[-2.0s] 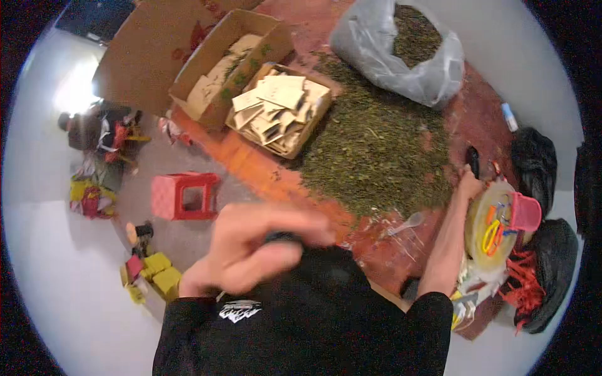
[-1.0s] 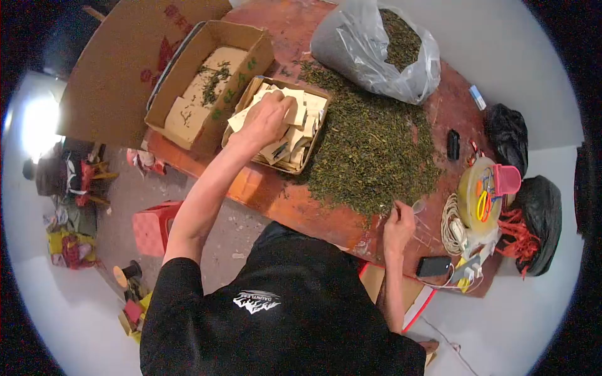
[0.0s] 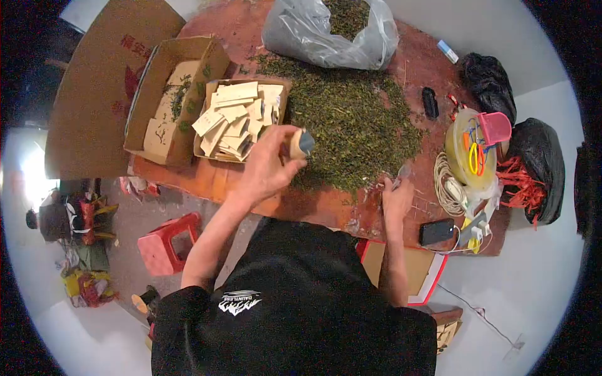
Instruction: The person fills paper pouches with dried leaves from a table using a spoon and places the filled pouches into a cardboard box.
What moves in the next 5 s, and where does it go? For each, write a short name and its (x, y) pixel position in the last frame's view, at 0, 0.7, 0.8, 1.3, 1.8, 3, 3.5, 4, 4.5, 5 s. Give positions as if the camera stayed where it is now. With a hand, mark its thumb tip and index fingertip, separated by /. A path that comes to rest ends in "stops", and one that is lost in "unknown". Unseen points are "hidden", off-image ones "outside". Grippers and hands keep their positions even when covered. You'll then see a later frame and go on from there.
clear plastic spoon: (402, 176) (413, 176) (406, 175) (388, 173) (392, 157) (382, 153) (386, 152) (386, 144) (380, 123) (370, 96)
kraft paper pouch: (299, 145) (322, 175) (323, 174) (329, 169) (330, 166) (329, 164) (337, 160) (342, 155) stops
left hand: (302, 163)/(295, 132) (326, 190)/(321, 163) (325, 189)/(321, 161) (325, 185)/(328, 158) (327, 181)/(329, 155) (329, 178)/(327, 152) (335, 175)/(335, 148) (340, 169)/(339, 142) (343, 165)/(340, 139) (344, 164)/(341, 139)
right hand: (388, 180)/(402, 178) (399, 182)/(407, 171) (399, 182)/(405, 172) (401, 191)/(402, 190) (403, 174)/(405, 174) (391, 154)/(390, 154) (391, 156)/(389, 156) (390, 154)/(387, 154) (384, 150)/(384, 150) (371, 155)/(370, 150)

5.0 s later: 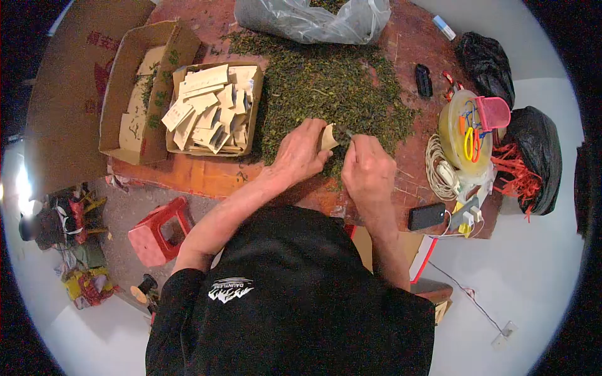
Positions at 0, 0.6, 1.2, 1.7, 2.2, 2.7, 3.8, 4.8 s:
clear plastic spoon: (349, 134) (368, 127) (363, 129) (360, 133) (365, 136) (359, 137) (368, 142) (363, 151)
kraft paper pouch: (327, 138) (325, 138) (314, 137) (316, 139) (318, 139) (320, 137) (305, 141) (313, 150)
left hand: (327, 152)/(323, 125) (327, 152)/(320, 125) (318, 153)/(309, 128) (318, 155)/(311, 129) (320, 155)/(312, 127) (322, 152)/(312, 125) (315, 151)/(305, 125) (317, 163)/(309, 133)
right hand: (356, 146)/(355, 141) (378, 137)/(378, 130) (372, 129)/(372, 130) (369, 131)/(367, 132) (373, 136)/(369, 137) (367, 138)/(367, 136) (377, 155)/(376, 147) (372, 149)/(369, 149)

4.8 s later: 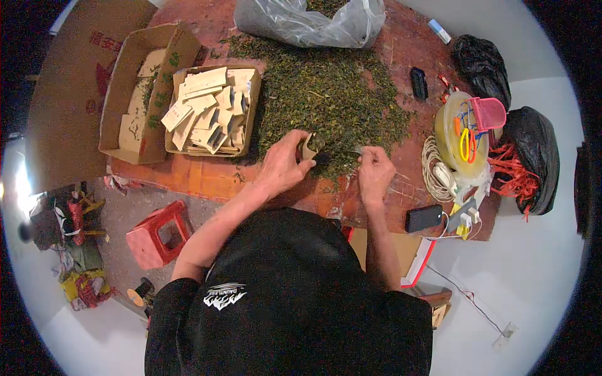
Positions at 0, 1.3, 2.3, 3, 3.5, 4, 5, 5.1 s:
clear plastic spoon: (358, 152) (353, 143) (330, 146) (326, 141) (323, 141) (320, 146) (328, 152) (327, 153)
kraft paper pouch: (309, 150) (309, 149) (315, 146) (309, 147) (307, 150) (306, 153) (294, 163) (293, 163)
left hand: (313, 163)/(305, 134) (311, 162)/(305, 137) (313, 158)/(311, 135) (311, 159)/(305, 133) (309, 161)/(303, 136) (309, 163)/(304, 140) (296, 169)/(291, 148) (295, 171)/(290, 150)
right hand: (367, 150)/(365, 150) (362, 145)/(358, 145) (338, 154)/(339, 152) (338, 162)/(335, 146) (337, 163)/(331, 146) (334, 167)/(327, 152) (345, 161)/(343, 153) (345, 162)/(342, 154)

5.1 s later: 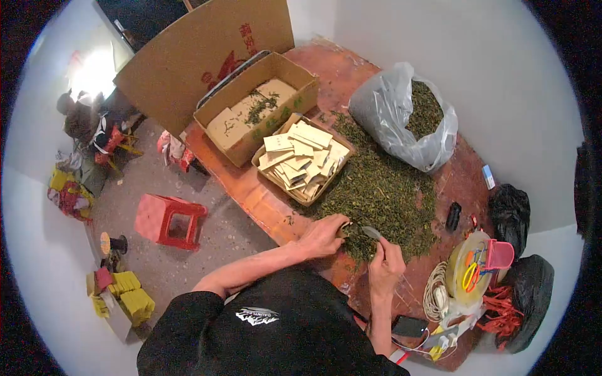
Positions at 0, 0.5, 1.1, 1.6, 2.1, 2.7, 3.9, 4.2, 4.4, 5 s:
clear plastic spoon: (373, 234) (368, 243) (377, 243) (380, 237) (367, 243) (365, 238) (373, 237) (377, 227) (382, 234) (389, 250)
kraft paper pouch: (343, 230) (314, 234) (312, 220) (259, 94) (278, 78) stops
left hand: (340, 237)/(346, 220) (315, 242)/(316, 223) (315, 232)/(315, 209) (260, 102)/(256, 89) (280, 84)/(273, 77) (282, 76)/(272, 71) (267, 47)/(264, 57) (150, 66)/(159, 83) (136, 109)/(154, 139) (308, 141)/(317, 119)
right hand: (382, 246)/(383, 239) (376, 252)/(377, 246) (386, 252)/(386, 247) (384, 248)/(387, 243) (371, 254)/(376, 251) (368, 248)/(374, 245) (376, 245)/(381, 242) (382, 237)/(387, 234) (388, 247)/(391, 243) (395, 261)/(398, 256)

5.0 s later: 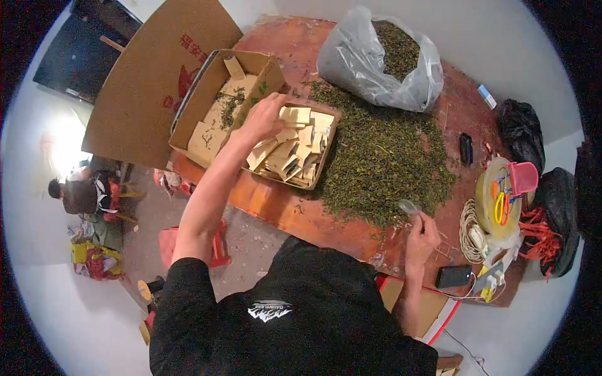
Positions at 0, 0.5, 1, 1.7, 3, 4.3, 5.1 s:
clear plastic spoon: (409, 209) (403, 208) (409, 207) (414, 201) (413, 194) (385, 186) (400, 207)
kraft paper pouch: (294, 115) (300, 115) (304, 110) (359, 188) (371, 186) (376, 189) (369, 186)
left hand: (286, 124)/(287, 98) (295, 129)/(299, 101) (294, 118)/(295, 99) (351, 200)/(357, 176) (365, 195)/(369, 176) (367, 196)/(370, 177) (361, 194)/(363, 176)
right hand: (420, 218)/(421, 212) (411, 218)/(413, 213) (417, 218)/(419, 212) (421, 206)/(420, 207) (420, 194)/(417, 194) (391, 200)/(390, 191) (410, 207)/(407, 206)

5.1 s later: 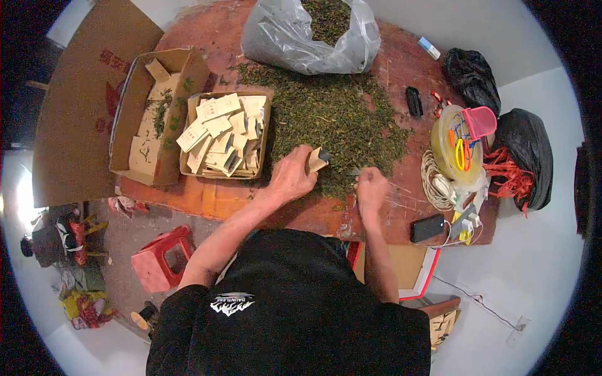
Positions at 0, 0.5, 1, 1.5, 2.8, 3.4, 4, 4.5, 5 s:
clear plastic spoon: (355, 173) (355, 166) (357, 165) (357, 161) (325, 157) (327, 158) (333, 168) (328, 169) (336, 168)
kraft paper pouch: (317, 160) (316, 161) (316, 159) (319, 159) (317, 160) (311, 162) (285, 188) (287, 186) (206, 164)
left hand: (310, 170)/(309, 151) (312, 171)/(310, 150) (311, 170)/(309, 151) (316, 172)/(311, 149) (314, 170)/(311, 148) (311, 171)/(305, 151) (285, 197)/(280, 178) (287, 196)/(281, 176) (218, 171)/(201, 143)
right hand: (366, 171)/(363, 171) (361, 164)/(358, 164) (363, 163)/(359, 163) (364, 159)/(361, 160) (338, 173)/(332, 160) (343, 177)/(335, 162) (348, 177)/(346, 169) (343, 179)/(341, 170) (350, 175)/(349, 168)

